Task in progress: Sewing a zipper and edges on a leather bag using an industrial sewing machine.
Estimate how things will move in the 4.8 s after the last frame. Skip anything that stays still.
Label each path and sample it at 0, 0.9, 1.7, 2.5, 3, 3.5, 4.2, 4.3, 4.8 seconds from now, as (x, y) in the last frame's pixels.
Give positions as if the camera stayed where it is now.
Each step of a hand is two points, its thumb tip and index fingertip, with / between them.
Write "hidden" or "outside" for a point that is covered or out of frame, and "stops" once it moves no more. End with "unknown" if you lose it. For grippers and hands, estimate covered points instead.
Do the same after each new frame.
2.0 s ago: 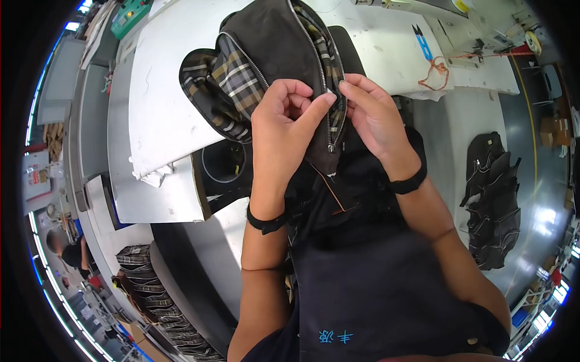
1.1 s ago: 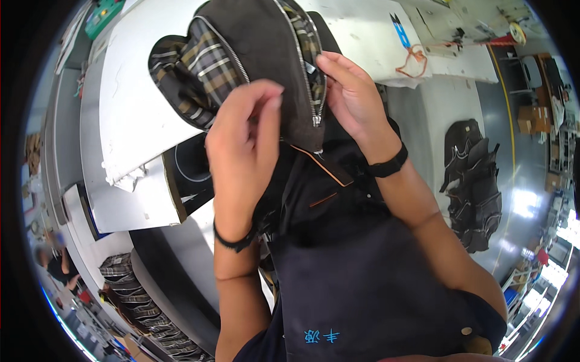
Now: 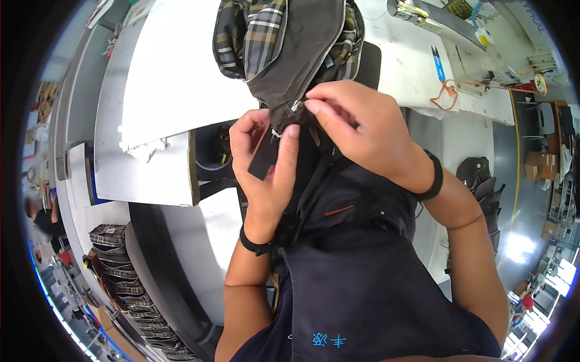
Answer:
dark bag with plaid lining: (297, 47) (300, 59) (309, 74) (312, 74) (350, 89) (323, 82) (279, 79) (282, 78) (287, 97)
left hand: (294, 130)/(264, 110) (287, 129)/(274, 107) (327, 182)/(296, 142) (336, 160)/(317, 175) (321, 159)/(323, 167) (254, 134)/(260, 120) (174, 67)/(193, 66) (171, 56)/(194, 62) outside
right hand: (314, 108)/(311, 86) (304, 79)/(304, 112) (327, 130)/(335, 131) (355, 110)/(367, 118) (396, 39)/(391, 47) (403, 92)/(406, 75) (352, 132)/(369, 125) (353, 126)/(367, 119) (428, 136)/(424, 161)

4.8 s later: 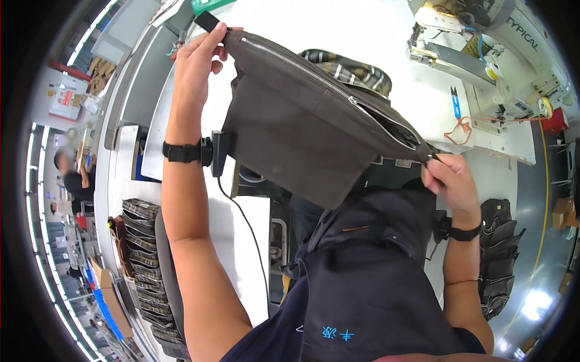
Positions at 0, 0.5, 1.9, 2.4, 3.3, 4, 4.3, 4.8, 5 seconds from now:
dark bag with plaid lining: (317, 118) (336, 113) (347, 118) (346, 119) (382, 123) (356, 112) stops
left hand: (225, 23)/(239, 28) (242, 37)/(259, 41) (243, 67)/(270, 70) (247, 80)/(257, 75) (342, 130)/(358, 121) (240, 71)/(248, 61) (218, 88)/(219, 82) (250, 70)/(269, 79) (247, 67)/(270, 69)
right hand: (431, 161)/(428, 184) (445, 158)/(439, 180) (458, 142)/(445, 158) (456, 144)/(443, 158) (434, 140)/(421, 146) (453, 126)/(440, 145) (450, 122)/(440, 136) (461, 104)/(451, 109) (450, 94)/(451, 110)

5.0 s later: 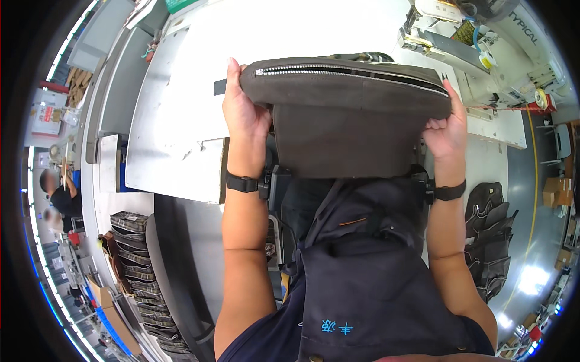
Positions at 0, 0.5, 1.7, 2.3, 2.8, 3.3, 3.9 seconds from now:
dark bag with plaid lining: (346, 109) (335, 117) (318, 111) (307, 101) (316, 93) (308, 92) (338, 76)
left hand: (226, 62)/(252, 63) (210, 71)/(246, 72) (201, 58)/(226, 64) (207, 68)/(230, 65) (206, 60)/(237, 60) (204, 68)/(227, 62) (360, 90)/(366, 77)
right hand: (446, 83)/(447, 101) (441, 79)/(443, 104) (427, 76)/(431, 67) (428, 63)/(410, 93) (416, 71)/(401, 87) (401, 83)/(376, 100) (403, 78)/(383, 89)

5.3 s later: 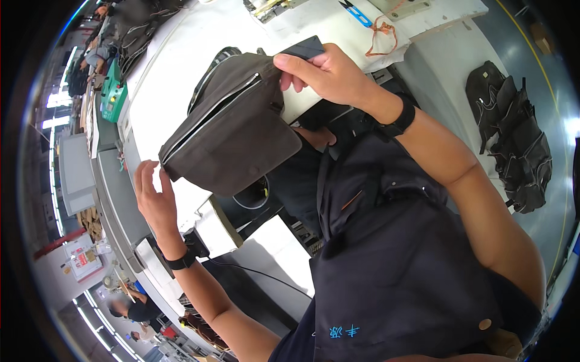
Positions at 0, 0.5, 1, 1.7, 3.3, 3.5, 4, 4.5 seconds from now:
dark bag with plaid lining: (231, 125) (235, 123) (199, 131) (200, 126) (158, 138) (194, 149) (179, 114) outside
left hand: (160, 173)/(155, 164) (206, 165)/(178, 136) (190, 174)/(169, 163) (246, 197)/(197, 164) (134, 146)/(138, 151) (177, 180)/(187, 172) (161, 146)/(155, 135) unknown
right hand: (278, 64)/(285, 84) (308, 81)/(302, 81) (259, 96)/(259, 107) (244, 86)/(247, 107) (291, 76)/(287, 74) (293, 81)/(290, 77) (299, 83)/(293, 80) (301, 83)/(294, 79)

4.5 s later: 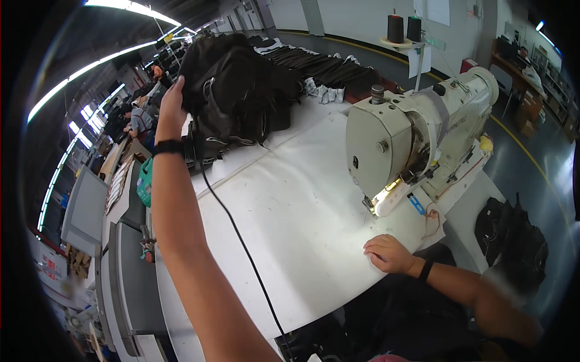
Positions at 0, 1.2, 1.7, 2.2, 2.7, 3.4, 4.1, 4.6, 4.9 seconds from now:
dark bag with yellow sticker: (524, 262) (524, 262) (524, 262) (529, 264) (529, 262) (401, 258) (313, 264) (313, 263) (316, 270)
left hand: (186, 76)/(189, 78) outside (276, 342)/(256, 335) (294, 321)/(260, 315) (294, 323)/(263, 317) (304, 324)/(274, 316) (282, 336)/(271, 317) (291, 293)/(281, 290) (291, 289)/(289, 295)
right hand: (372, 256)/(368, 253) (372, 229)/(367, 223) (428, 250)/(426, 245) (524, 277)/(533, 267) (545, 261)/(548, 251) (495, 232)/(488, 208) (445, 291)/(441, 287) (439, 286)/(443, 285) (433, 283)/(441, 284)

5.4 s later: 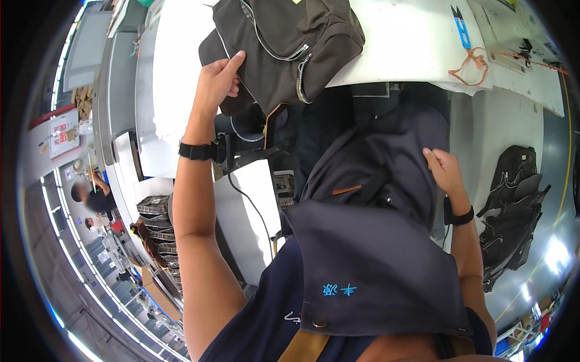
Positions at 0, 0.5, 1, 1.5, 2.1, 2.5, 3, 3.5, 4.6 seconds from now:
dark bag with yellow sticker: (283, 50) (282, 41) (253, 26) (250, 27) (232, 25) (234, 9) (181, 60) (197, 49) (221, 56)
left hand: (243, 55)/(238, 73) (218, 35)/(218, 30) (208, 15)/(213, 9) (161, 14)/outside unknown
right hand: (427, 150)/(435, 166) (435, 155)/(442, 171) (429, 153)/(426, 160) (390, 137)/(391, 142) (291, 129)/(271, 93) (280, 133)/(248, 76) (379, 87)/(343, 98) (461, 70)/(468, 94) (468, 74)/(469, 98)

